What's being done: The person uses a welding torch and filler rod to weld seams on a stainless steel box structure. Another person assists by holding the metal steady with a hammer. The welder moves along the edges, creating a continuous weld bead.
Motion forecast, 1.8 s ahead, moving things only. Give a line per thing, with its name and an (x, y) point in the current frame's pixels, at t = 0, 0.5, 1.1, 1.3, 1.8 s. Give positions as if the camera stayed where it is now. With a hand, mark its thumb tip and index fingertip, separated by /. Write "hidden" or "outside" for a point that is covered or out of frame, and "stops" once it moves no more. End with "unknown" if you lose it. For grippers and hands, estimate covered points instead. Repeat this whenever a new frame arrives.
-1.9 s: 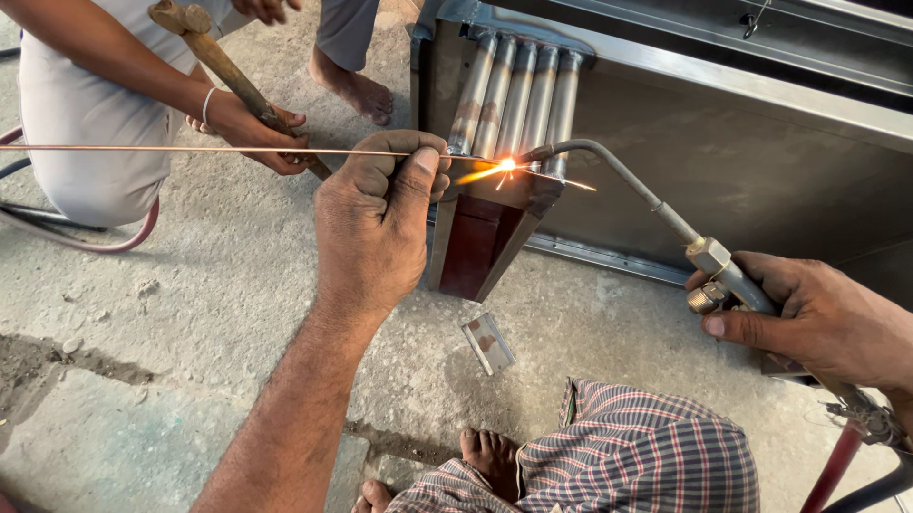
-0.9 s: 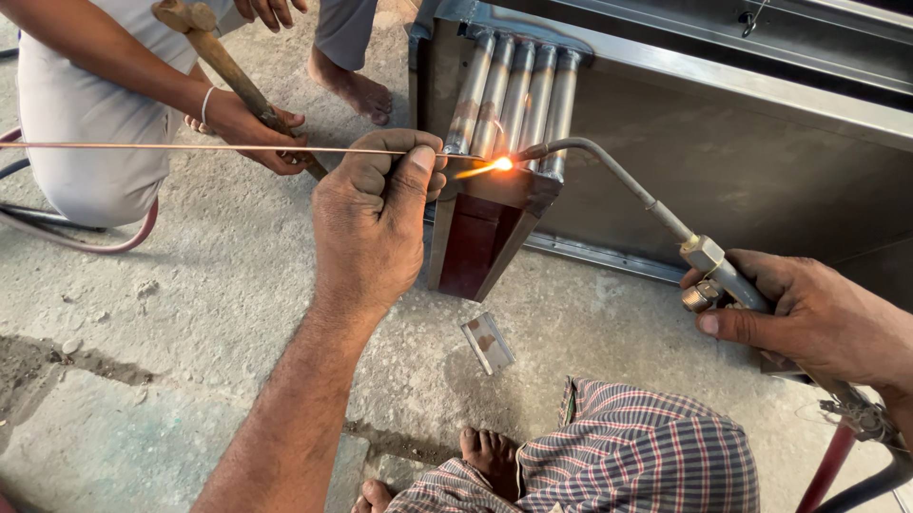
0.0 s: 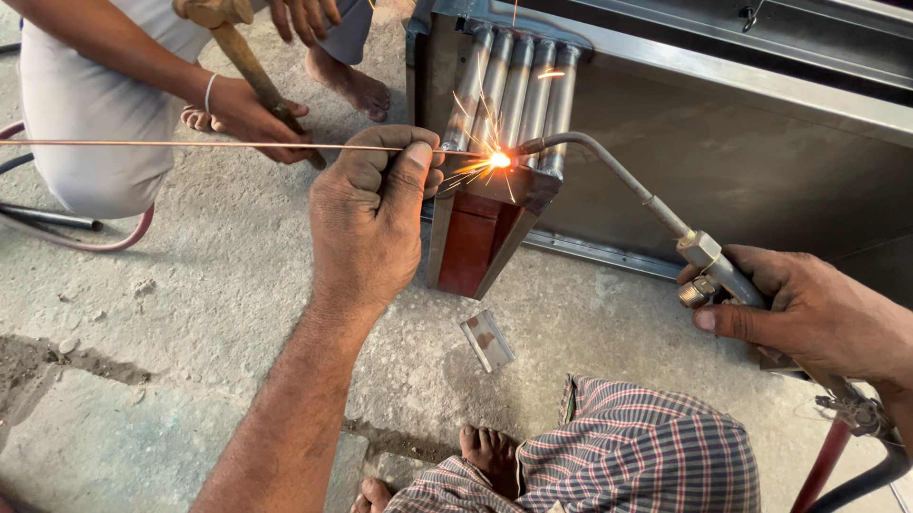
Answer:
gas welding torch: (699, 249) (699, 247) (779, 243) (752, 250) (691, 293)
thin copper-colored filler rod: (240, 144) (235, 144) (90, 290) (27, 389) outside
left hand: (424, 148)/(434, 144) (424, 147)/(434, 144) (177, 277)/(193, 263) (105, 355)/(130, 345) (88, 407)/(112, 400)
right hand: (696, 322)/(707, 294) (697, 320)/(705, 289) (744, 289)/(764, 311) (729, 298)/(726, 296) (683, 351)/(706, 347)

